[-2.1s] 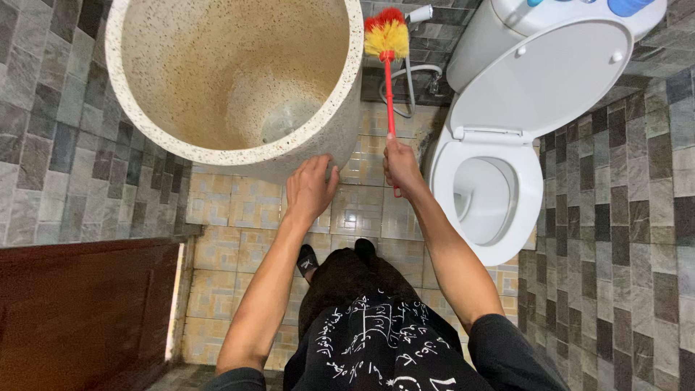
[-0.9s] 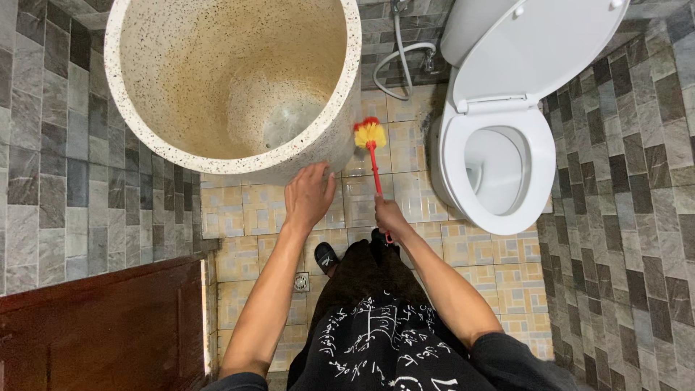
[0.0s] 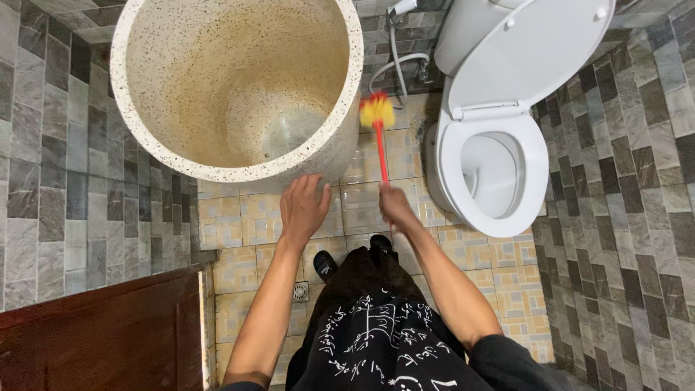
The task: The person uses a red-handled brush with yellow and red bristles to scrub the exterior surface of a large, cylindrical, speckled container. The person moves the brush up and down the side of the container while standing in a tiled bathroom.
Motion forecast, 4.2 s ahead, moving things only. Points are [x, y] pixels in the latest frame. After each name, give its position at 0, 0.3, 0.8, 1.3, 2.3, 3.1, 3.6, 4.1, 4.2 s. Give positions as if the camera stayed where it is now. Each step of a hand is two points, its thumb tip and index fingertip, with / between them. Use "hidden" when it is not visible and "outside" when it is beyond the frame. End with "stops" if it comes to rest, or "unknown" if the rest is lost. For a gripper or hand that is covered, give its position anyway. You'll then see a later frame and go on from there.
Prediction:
red-handled brush with yellow and red bristles: [381, 152] [383, 122] [380, 130] [377, 178] [375, 141] [368, 172] [385, 121] [367, 188] [377, 155]
left hand: [327, 186]/[321, 177] [326, 187]/[321, 178] [323, 191]/[317, 181] [321, 192]/[315, 181] [314, 195]/[308, 186] [312, 199]/[307, 189] [309, 203]/[304, 192] stops
right hand: [382, 180]/[383, 200] [381, 167]/[380, 186] [378, 169]/[378, 186] [375, 201]/[375, 220] [368, 179]/[369, 199] [361, 199]/[361, 215] [372, 167]/[370, 184] [362, 209]/[360, 222] [368, 189]/[366, 205]

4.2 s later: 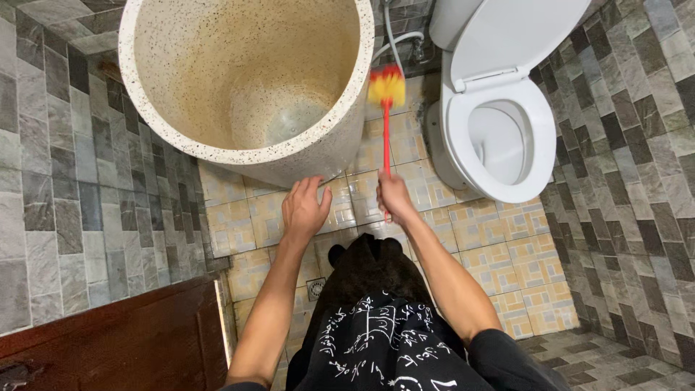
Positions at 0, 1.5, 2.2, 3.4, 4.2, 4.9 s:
red-handled brush with yellow and red bristles: [387, 134] [391, 105] [391, 107] [374, 181] [379, 165] [378, 180]
left hand: [328, 188]/[322, 179] [343, 178]/[333, 166] [340, 179]/[331, 168] [326, 185]/[320, 171] [321, 189]/[316, 174] [314, 191]/[310, 177]
right hand: [382, 169]/[381, 185] [389, 145]/[393, 160] [389, 144]/[392, 160] [369, 205]/[371, 219] [372, 189]/[371, 206] [371, 201]/[369, 214]

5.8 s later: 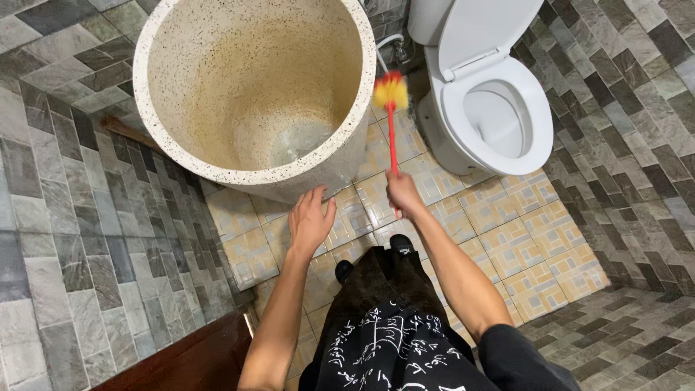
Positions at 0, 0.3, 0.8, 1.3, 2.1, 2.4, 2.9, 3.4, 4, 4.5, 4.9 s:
red-handled brush with yellow and red bristles: [392, 135] [391, 129] [392, 130] [380, 185] [376, 180] [385, 120] [380, 168] [387, 163] [388, 124] [387, 157] [386, 173]
left hand: [332, 199]/[325, 188] [331, 199]/[324, 187] [332, 198]/[325, 185] [338, 197]/[331, 185] [349, 192]/[341, 182] [356, 194]/[348, 183] [355, 198]/[346, 186] [350, 199]/[342, 187] [347, 200]/[339, 188] [343, 198]/[336, 186] [338, 197]/[331, 186]
right hand: [389, 169]/[390, 186] [386, 166]/[385, 182] [387, 166]/[389, 183] [377, 208]/[378, 222] [378, 207]/[381, 220] [387, 164]/[391, 178] [385, 196]/[388, 209] [388, 192]/[392, 208] [384, 164]/[388, 179] [384, 185]/[386, 200] [381, 201]/[383, 217]

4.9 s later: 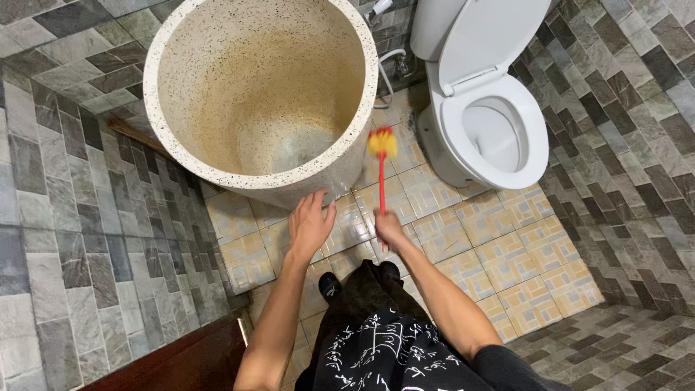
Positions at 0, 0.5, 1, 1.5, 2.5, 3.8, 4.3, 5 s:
red-handled brush with yellow and red bristles: [381, 180] [390, 131] [381, 183] [373, 198] [381, 175] [370, 196] [385, 146] [394, 126]
left hand: [332, 203]/[326, 192] [326, 206]/[320, 194] [319, 209]/[312, 197] [316, 211]/[311, 198] [316, 210]/[311, 198] [331, 215]/[322, 202] [332, 216]/[324, 204] [316, 215]/[308, 203]
right hand: [376, 208]/[377, 224] [381, 173]/[382, 186] [373, 205]/[374, 220] [367, 222]/[367, 236] [374, 198]/[374, 212] [373, 215]/[376, 229] [382, 182]/[383, 196] [383, 169]/[385, 184]

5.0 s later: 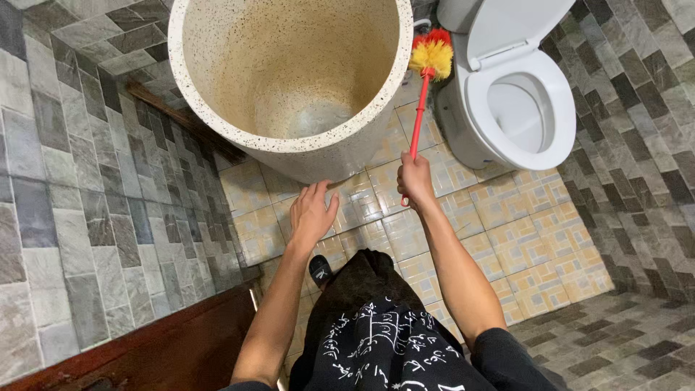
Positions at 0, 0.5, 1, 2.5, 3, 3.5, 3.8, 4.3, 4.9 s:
red-handled brush with yellow and red bristles: [420, 110] [397, 170] [390, 186] [376, 198] [421, 134] [387, 185] [410, 136] [404, 151] [374, 190]
right hand: [405, 153]/[406, 169] [386, 195]/[386, 210] [379, 208]/[378, 222] [368, 218]/[368, 232] [399, 172]/[398, 184] [376, 207]/[374, 221] [392, 174]/[389, 185] [388, 182]/[385, 195] [369, 212]/[368, 225]

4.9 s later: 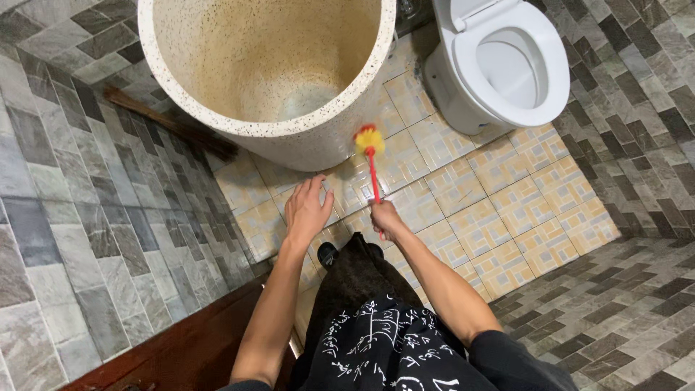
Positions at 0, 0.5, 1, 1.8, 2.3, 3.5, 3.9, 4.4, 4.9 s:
red-handled brush with yellow and red bristles: [374, 175] [394, 118] [400, 120] [408, 117] [371, 185] [382, 173] [406, 117] [392, 154] [384, 173]
right hand: [371, 198]/[372, 211] [385, 153]/[386, 164] [391, 158]/[394, 170] [394, 156]/[393, 168] [365, 205]/[366, 217] [371, 195]/[370, 205] [388, 156]/[385, 168] [378, 180]/[377, 193] [375, 194]/[374, 208]

